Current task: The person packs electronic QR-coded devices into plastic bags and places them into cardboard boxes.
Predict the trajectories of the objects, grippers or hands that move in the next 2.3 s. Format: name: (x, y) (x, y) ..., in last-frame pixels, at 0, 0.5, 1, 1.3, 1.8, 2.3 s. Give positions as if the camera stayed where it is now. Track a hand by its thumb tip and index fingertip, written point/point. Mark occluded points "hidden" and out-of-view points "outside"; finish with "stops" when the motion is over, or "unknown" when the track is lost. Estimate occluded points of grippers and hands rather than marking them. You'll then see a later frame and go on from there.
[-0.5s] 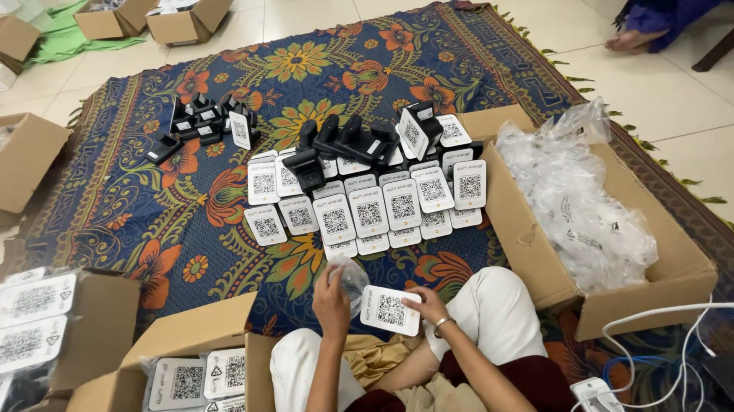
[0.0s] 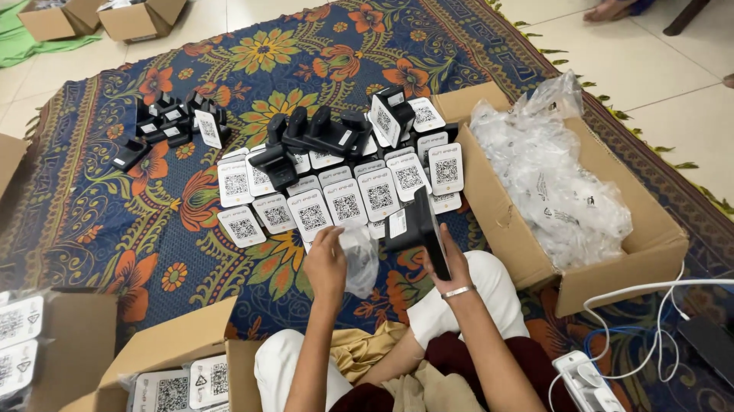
white and black QR-code device: (422, 230) (388, 268) (384, 257) (354, 267) (371, 278) (371, 238)
clear plastic bag: (359, 261) (374, 298) (347, 245) (327, 255) (389, 265) (416, 258)
left hand: (336, 240)/(340, 229) (349, 246)/(355, 236) (355, 266)/(359, 240) (375, 268)/(383, 238) (421, 286)/(436, 256) (396, 247)/(381, 212)
right hand: (446, 229)/(429, 236) (411, 244)/(412, 246) (404, 254)/(405, 250) (388, 268)/(385, 265) (399, 273)/(400, 268) (414, 259)/(407, 240)

